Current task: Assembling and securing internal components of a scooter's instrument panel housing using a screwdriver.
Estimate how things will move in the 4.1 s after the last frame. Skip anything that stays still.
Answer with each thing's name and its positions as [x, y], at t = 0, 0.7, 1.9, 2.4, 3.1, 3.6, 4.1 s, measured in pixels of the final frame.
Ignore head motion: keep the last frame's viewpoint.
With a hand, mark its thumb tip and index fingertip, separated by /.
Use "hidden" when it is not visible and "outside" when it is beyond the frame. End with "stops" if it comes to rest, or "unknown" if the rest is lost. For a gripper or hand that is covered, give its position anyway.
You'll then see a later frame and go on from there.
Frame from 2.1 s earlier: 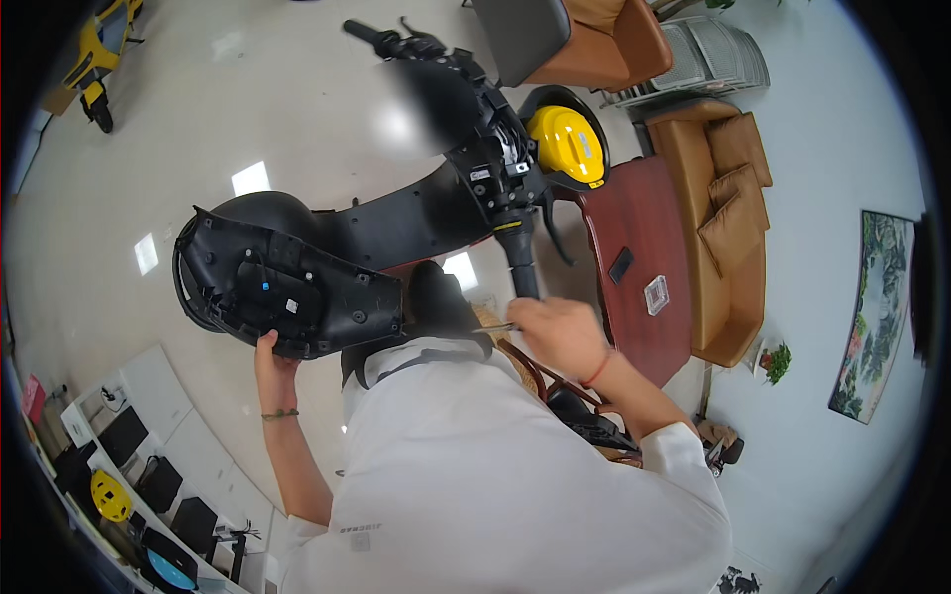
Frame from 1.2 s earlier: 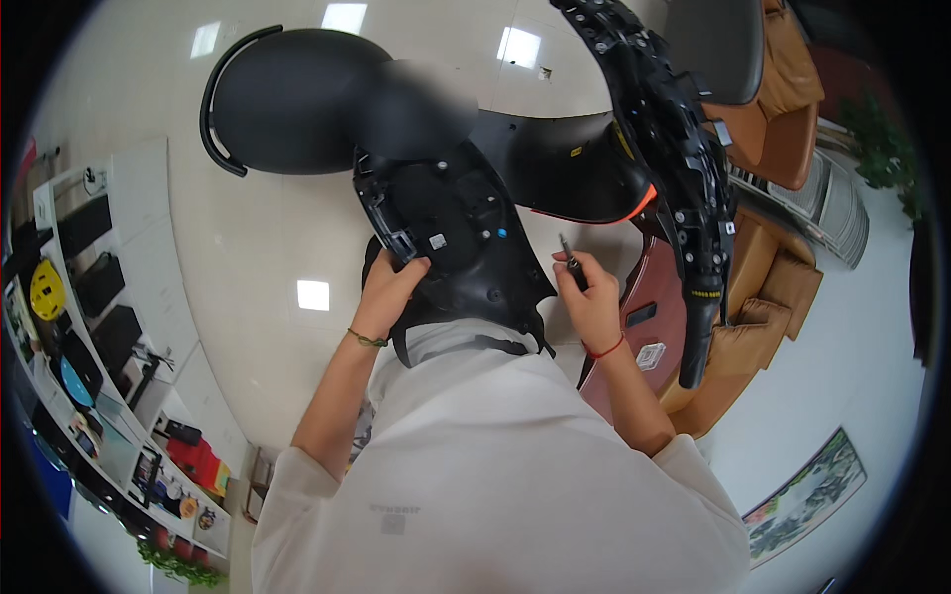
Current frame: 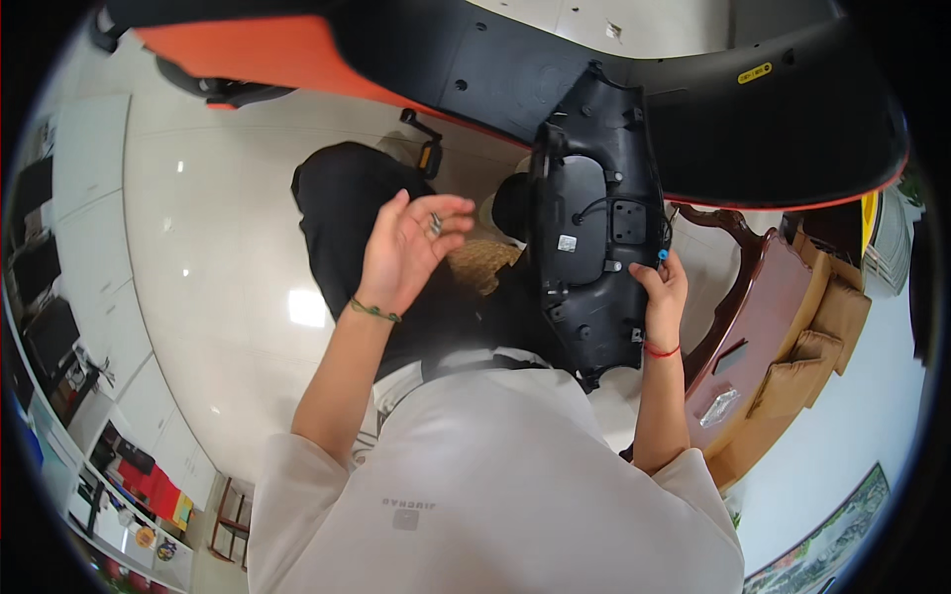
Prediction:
black plastic instrument panel housing: [591, 230] hidden [552, 214] [545, 226] [377, 288] [358, 347] [325, 276]
black-handled screwdriver: [666, 245] hidden hidden [609, 239] [479, 251] [469, 304] hidden
small metal screws: [435, 224] hidden [334, 232] [337, 218] hidden hidden hidden
steel screwdriver bit: hidden hidden hidden hidden [456, 217] [451, 280] hidden
left hand: [405, 190]/[463, 202] [301, 228]/[313, 206] [341, 236]/[338, 236] [359, 279]/[358, 275] [380, 433]/[373, 423] [402, 459]/[385, 458] [399, 444]/[390, 450]

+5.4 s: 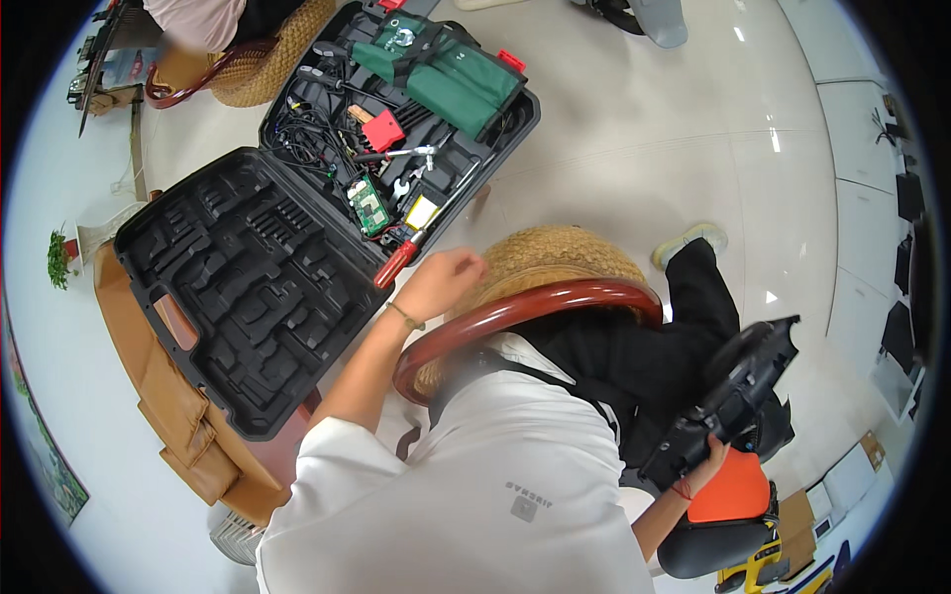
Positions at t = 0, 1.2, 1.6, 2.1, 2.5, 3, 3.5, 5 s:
black plastic instrument panel housing: [725, 398] [705, 398] [706, 407] [700, 410] [693, 424] [698, 427] [673, 390] [711, 416]
slim silver screwdriver bit: hidden hidden hidden hidden hidden [625, 200] [677, 364] [404, 132]
long red-handled screwdriver: [409, 249] [459, 190] [435, 171] [413, 131] [372, 220] stops
left hand: [476, 272]/[476, 272] [443, 228]/[437, 211] [414, 219]/[414, 210] [409, 172]/[410, 163] [457, 178]/[454, 176] [617, 213]/[624, 223] [676, 383]/[664, 386] [403, 130]/[379, 134]
right hand: [714, 438]/[723, 420] [679, 428]/[682, 412] [677, 442]/[689, 420] [668, 444]/[678, 431] [661, 452]/[671, 433] [663, 458]/[679, 437] [653, 450]/[669, 435] [677, 444]/[680, 438]

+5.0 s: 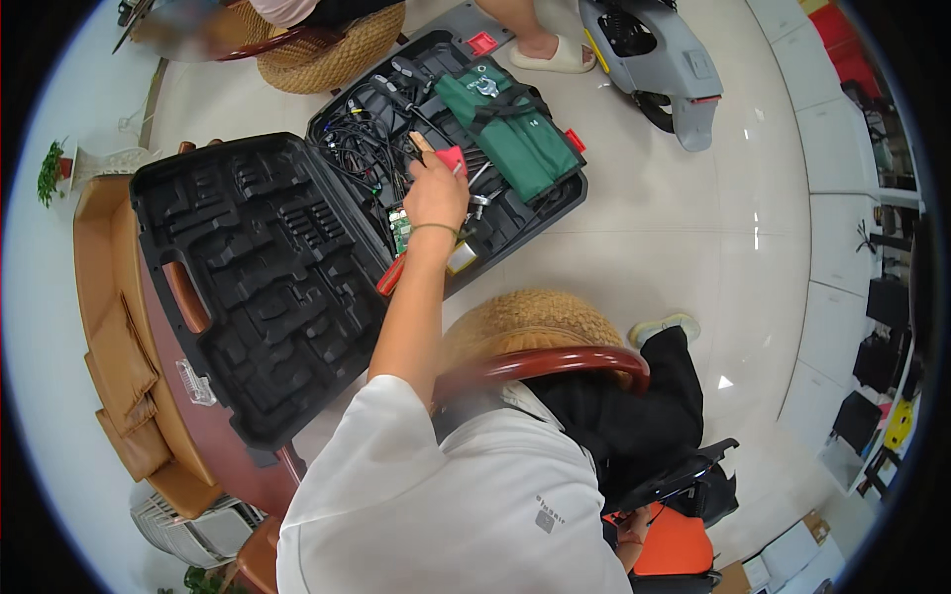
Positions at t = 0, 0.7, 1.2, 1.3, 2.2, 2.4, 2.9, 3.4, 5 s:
slim silver screwdriver bit: [458, 171] [411, 177] hidden hidden hidden [394, 160] hidden hidden [441, 275]
long red-handled screwdriver: [398, 269] [441, 218] [482, 266] [482, 266] [380, 189] [365, 216] [308, 182] [369, 193] [410, 190]
green circuit board with wired battery: [400, 229] [400, 229] [400, 229] [400, 229] [400, 229] [400, 229] [375, 217] [352, 206] [372, 190]
bundle of black cables: [361, 148] [361, 148] [375, 134] [369, 135] [376, 132] [369, 129] [355, 130] [364, 113] [375, 129]
left hand: [459, 168]/[432, 165] [421, 180]/[398, 172] [444, 167]/[422, 147] [427, 154]/[411, 141] [384, 130]/[374, 123] [423, 174]/[388, 143] [340, 141]/[327, 121] [387, 173]/[378, 136] [422, 266]/[419, 262]

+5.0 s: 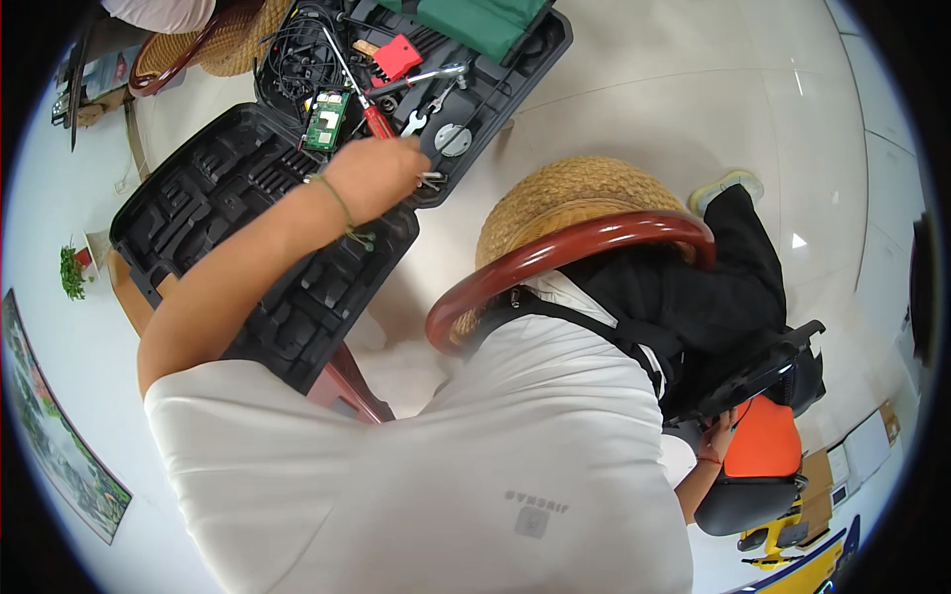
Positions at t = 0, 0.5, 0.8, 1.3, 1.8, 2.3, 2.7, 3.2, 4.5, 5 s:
black plastic instrument panel housing: [746, 379] [742, 374] [727, 385] [715, 380] [725, 389] stops
black-handled screwdriver: hidden hidden hidden [681, 408] [680, 439] [691, 443] [689, 435] [674, 450] [654, 402] [653, 402]
slim silver screwdriver bit: [431, 175] [424, 185] [723, 178] [790, 442] [761, 429] [729, 410] [720, 417] hidden [724, 418] [734, 409]
thick steel screwdriver bit: [428, 186] [586, 214] [745, 263] [768, 472] [743, 451] [711, 440] [747, 422] [788, 395] [701, 432] [713, 421]
steel screwdriver bit: hidden hidden hidden [673, 370] [672, 402] [676, 397] [675, 389] hidden hidden hidden
left hand: [405, 174]/[402, 170] [424, 188]/[426, 174] [730, 222]/[724, 223] [769, 451]/[770, 459] [745, 437]/[739, 440] [715, 421]/[709, 423] [707, 431]/[703, 428] [799, 387]/[786, 386] [701, 425]/[689, 422] [713, 413]/[704, 410]
right hand: [719, 408]/[723, 397] [718, 400]/[723, 396] [696, 403]/[700, 405] [676, 402]/[679, 401] [682, 427]/[679, 430] [693, 447]/[694, 431] [691, 440]/[691, 424] [675, 450]/[674, 442] [656, 399]/[651, 398] [660, 408]/[651, 403]

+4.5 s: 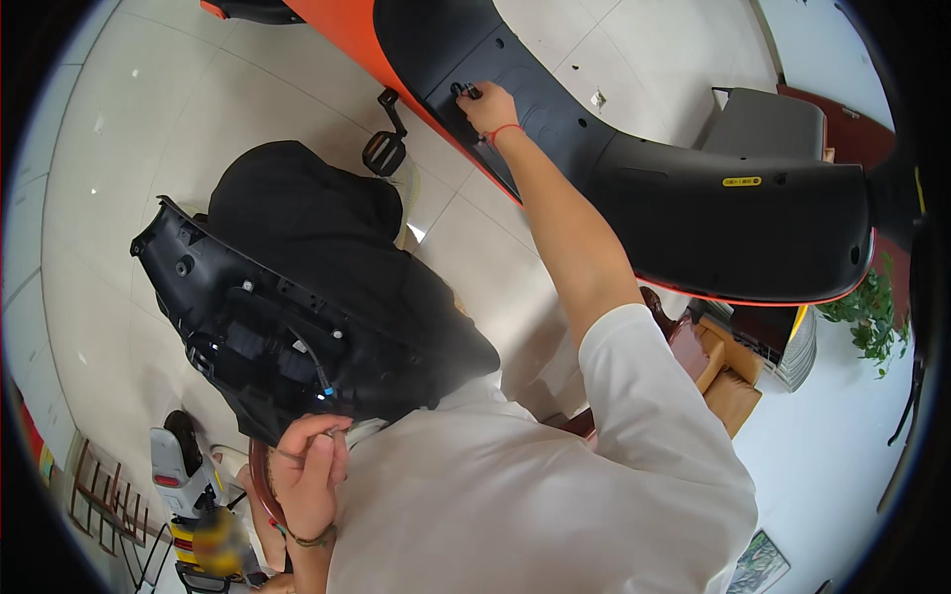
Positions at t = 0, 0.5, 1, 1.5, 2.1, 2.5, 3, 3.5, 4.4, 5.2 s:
black plastic instrument panel housing: [260, 330] [260, 330] [260, 330] [260, 330] [260, 330] [260, 330] [260, 330] [260, 330] [260, 330] [292, 325]
black-handled screwdriver: [468, 92] [469, 93] [423, 267] [384, 424] [394, 412] [404, 408] [417, 397] [425, 396] [465, 345] [523, 121]
slim silver screwdriver bit: [285, 454] [266, 453] [247, 426] [282, 433] [298, 440] [316, 420] [333, 398] [363, 389] hidden hidden
thick steel screwdriver bit: [330, 432] [303, 428] [287, 404] [307, 405] [330, 402] [352, 390] [370, 385] [388, 382] [433, 330] [501, 119]
left hand: [325, 433]/[343, 422] [299, 431]/[312, 417] [270, 404]/[274, 389] [300, 405]/[305, 395] [316, 404]/[316, 399] [350, 392]/[346, 390] [351, 360]/[386, 376] [377, 355]/[387, 400] [446, 315]/[434, 368] [184, 360]/[198, 350]
right hand: [459, 99]/[466, 98] [470, 80]/[476, 88] [428, 278]/[400, 251] [378, 436]/[343, 404] [391, 417]/[364, 387] [397, 424]/[379, 394] [405, 409]/[394, 380] [419, 409]/[411, 386] [468, 346]/[459, 333] [526, 123]/[518, 126]

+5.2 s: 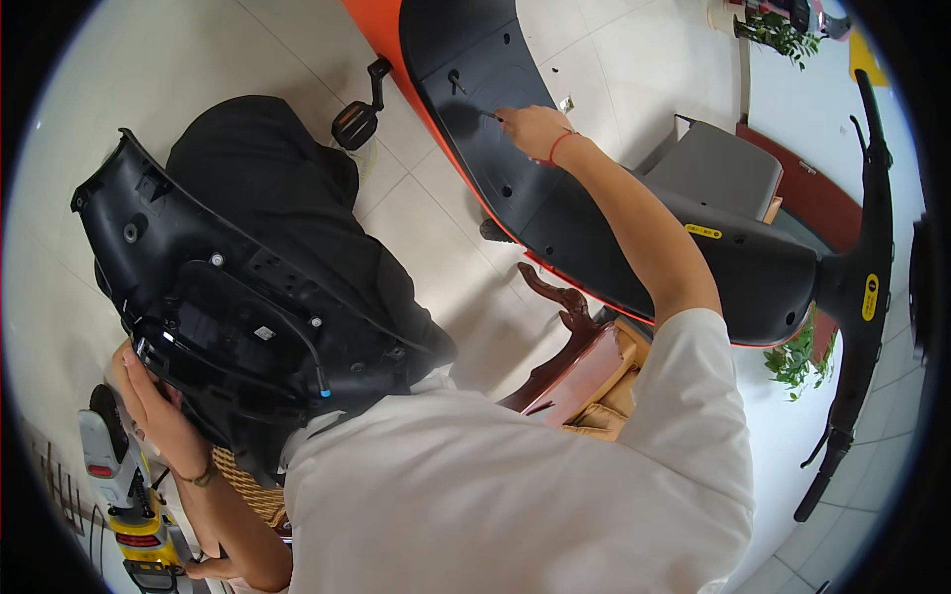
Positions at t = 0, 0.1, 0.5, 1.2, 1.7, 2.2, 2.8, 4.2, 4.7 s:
black plastic instrument panel housing: [245, 309] [244, 305] [223, 319] [197, 360] [236, 314] [270, 281] [326, 295] [355, 290] [356, 289]
black-handled screwdriver: [510, 122] [508, 119] [507, 118] [514, 117] [516, 124] [516, 261] [494, 296] [481, 362] [474, 344]
thick steel screwdriver bit: [487, 114] [484, 111] [484, 111] [496, 112] [494, 115] [520, 203] [493, 239] [398, 337] [398, 321]
left hand: [129, 355]/[143, 340] [125, 347]/[141, 327] [129, 331]/[138, 292] [127, 364]/[141, 326] [132, 332]/[142, 292] [184, 326]/[155, 290] [286, 354]/[264, 319] [365, 394]/[307, 321] [370, 397]/[310, 323]
right hand: [513, 125]/[502, 124] [515, 122]/[503, 120] [515, 125]/[511, 129] [521, 131]/[525, 135] [515, 123]/[516, 135] [518, 279]/[501, 226] [498, 311]/[490, 269] [484, 373]/[489, 355] [478, 356]/[482, 340]

